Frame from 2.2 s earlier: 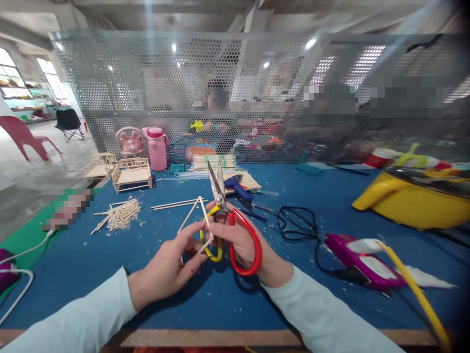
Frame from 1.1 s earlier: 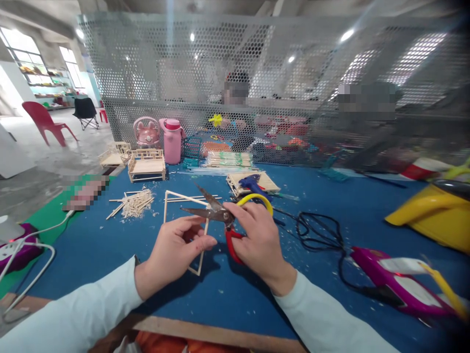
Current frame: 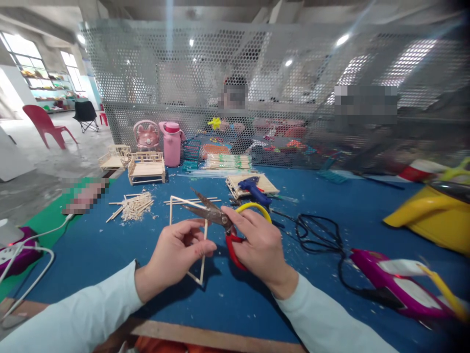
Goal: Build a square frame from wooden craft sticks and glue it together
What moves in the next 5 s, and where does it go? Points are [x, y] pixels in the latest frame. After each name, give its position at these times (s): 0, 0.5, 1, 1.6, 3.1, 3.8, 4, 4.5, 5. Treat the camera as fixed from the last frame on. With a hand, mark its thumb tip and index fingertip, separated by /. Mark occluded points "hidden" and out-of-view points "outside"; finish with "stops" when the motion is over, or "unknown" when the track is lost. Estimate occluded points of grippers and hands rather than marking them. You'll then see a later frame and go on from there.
scissors with red and yellow handles: [229, 222] [228, 223] [229, 225] [232, 225] [301, 262] [306, 260] stops
rectangular wooden stick frame: [188, 237] [193, 231] [192, 227] [196, 231] [198, 232] [207, 243] [204, 248] stops
left hand: [216, 245]/[210, 231] [213, 238]/[208, 224] [212, 239]/[205, 228] [214, 246]/[210, 230] [202, 247]/[208, 249] [213, 262]/[221, 260] [214, 274]/[221, 270] [189, 214]/[190, 210] [182, 219]/[181, 217]
right hand: [235, 225]/[222, 208] [228, 231]/[221, 210] [233, 234]/[223, 210] [235, 232]/[224, 212] [302, 267]/[288, 246] [227, 215]/[225, 216] [223, 226]/[219, 220] [225, 230]/[218, 223] [224, 230]/[218, 222]

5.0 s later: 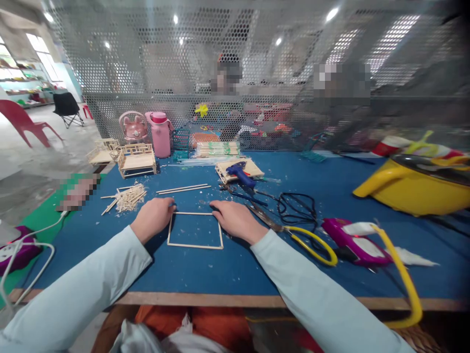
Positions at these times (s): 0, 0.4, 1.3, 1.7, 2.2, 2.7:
left hand: [175, 206]/[174, 205] [178, 210]/[176, 211] [178, 211]/[174, 215] [177, 211]/[175, 214] [176, 205]/[176, 210] [168, 207]/[171, 204]
right hand: [214, 212]/[209, 206] [214, 214]/[209, 209] [212, 208]/[205, 201] [220, 203]/[214, 202] [218, 200]/[212, 197] [218, 203]/[212, 198]

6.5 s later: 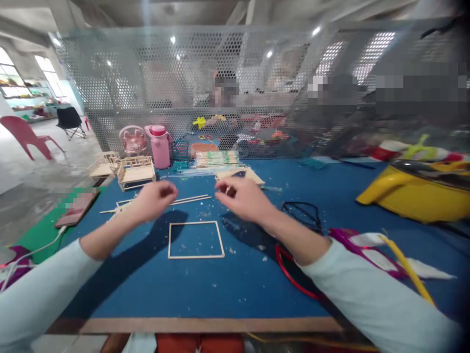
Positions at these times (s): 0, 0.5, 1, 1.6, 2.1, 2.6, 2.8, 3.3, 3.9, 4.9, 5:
long wooden stick: [187, 198] [187, 200] [180, 195] stops
left hand: [176, 184]/[176, 181] [162, 205]/[161, 208] [163, 207]/[164, 207] [126, 202]/[124, 201] [162, 208]/[161, 210] [106, 204]/[103, 208] [109, 222]/[103, 224] [136, 204]/[138, 208] [152, 207]/[150, 213] [165, 217]/[156, 224] [165, 215]/[155, 220]
right hand: [217, 188]/[218, 187] [222, 220]/[220, 221] [221, 223]/[220, 226] [220, 227]/[219, 228] stops

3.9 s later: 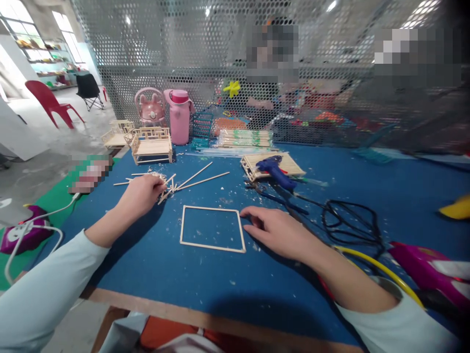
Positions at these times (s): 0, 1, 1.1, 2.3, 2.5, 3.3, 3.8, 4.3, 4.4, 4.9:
short wooden stick: hidden [181, 197] [181, 197] [185, 201] [185, 201] [185, 198] [185, 196] [182, 194] [182, 194] [191, 196]
left hand: [166, 186]/[163, 193] [180, 200]/[169, 205] [180, 197]/[168, 201] [178, 214]/[186, 214] [180, 220]/[188, 225] [186, 237]/[196, 205] [177, 194]/[175, 197] [175, 200]/[173, 198] [173, 199]/[172, 192] [182, 195]/[180, 199]
right hand: [248, 224]/[240, 218] [246, 224]/[240, 218] [246, 223]/[240, 218] [249, 228]/[238, 233] [253, 233]/[249, 241] [254, 226]/[241, 215] [251, 223]/[242, 214] [251, 224]/[242, 214] [251, 224]/[242, 214] [254, 219]/[242, 208]

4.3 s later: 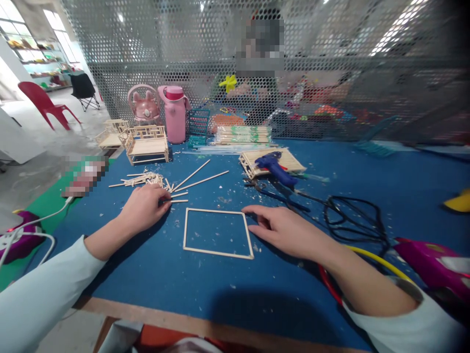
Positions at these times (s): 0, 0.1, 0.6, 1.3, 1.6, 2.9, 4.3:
short wooden stick: [179, 194] [179, 195] [189, 196] [190, 197] [190, 197] [204, 183] [187, 200]
left hand: [172, 201]/[170, 199] [170, 200]/[169, 192] [179, 196]/[178, 199] [186, 207]/[189, 210] [180, 200]/[185, 202] [197, 182]/[201, 182] [186, 208]/[186, 207]
right hand: [251, 224]/[241, 213] [251, 224]/[241, 213] [254, 218]/[242, 208] [244, 213]/[234, 210] [245, 212]/[234, 198] [210, 187]/[207, 192] [185, 202]/[187, 205]

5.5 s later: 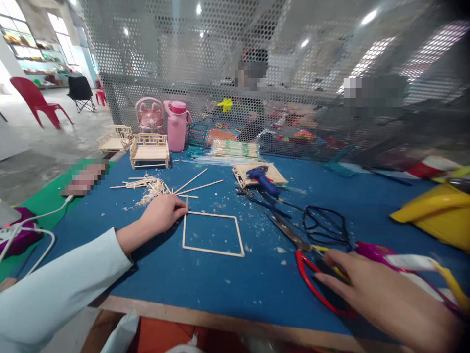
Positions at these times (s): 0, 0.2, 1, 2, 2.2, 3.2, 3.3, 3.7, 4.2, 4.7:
right hand: [318, 268]/[319, 270] [315, 269]/[308, 264] [205, 207]/[197, 200] [187, 202]/[185, 201] [202, 212]/[201, 207] [211, 210]/[207, 213] [211, 209]/[207, 213] [210, 210]/[206, 213] [215, 199]/[205, 192] [193, 193]/[190, 198]

